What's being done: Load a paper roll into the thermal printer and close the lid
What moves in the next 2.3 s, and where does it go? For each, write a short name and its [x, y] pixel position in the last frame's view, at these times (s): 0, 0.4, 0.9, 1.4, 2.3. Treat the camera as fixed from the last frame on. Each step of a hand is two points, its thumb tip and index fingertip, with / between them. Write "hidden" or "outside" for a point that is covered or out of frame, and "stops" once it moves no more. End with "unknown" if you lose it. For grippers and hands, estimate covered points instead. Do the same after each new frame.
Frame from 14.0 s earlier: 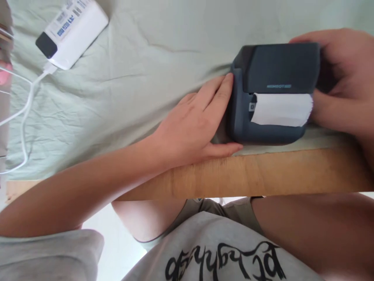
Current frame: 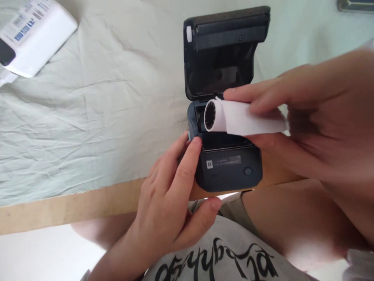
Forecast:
thin paper roll with wide black core: [243, 117] [233, 125] [228, 140] [236, 164] [233, 164]
left hand: [213, 199]/[202, 132] [214, 206]/[193, 133] [214, 202]/[220, 163] [215, 196]/[221, 166] [209, 187]/[206, 147]
right hand: [272, 114]/[272, 79] [266, 106]/[252, 84] [283, 105]/[253, 86] unknown

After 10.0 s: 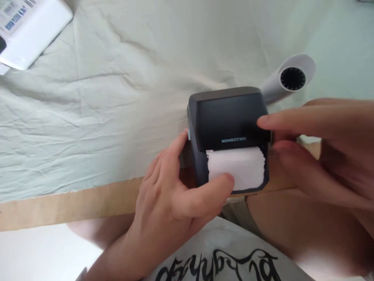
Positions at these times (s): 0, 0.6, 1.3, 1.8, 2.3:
left hand: [207, 180]/[221, 174] [212, 181]/[211, 142] [211, 177]/[205, 128] [221, 179]/[202, 136] [221, 181]/[199, 121]
right hand: [280, 138]/[248, 131] [253, 152]/[235, 131] [265, 150]/[248, 104] [260, 153]/[250, 101] [263, 152]/[245, 114]

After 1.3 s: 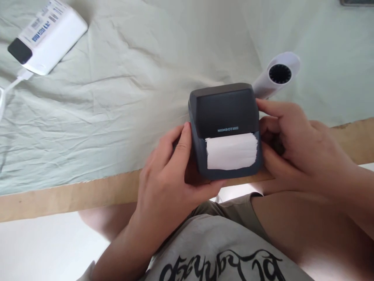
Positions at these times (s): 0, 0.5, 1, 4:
left hand: [211, 168]/[203, 120] [220, 169]/[202, 128] [221, 171]/[198, 114] [204, 170]/[198, 122]
right hand: [260, 141]/[240, 95] [255, 144]/[242, 93] [258, 142]/[238, 106] [254, 91]/[247, 54]

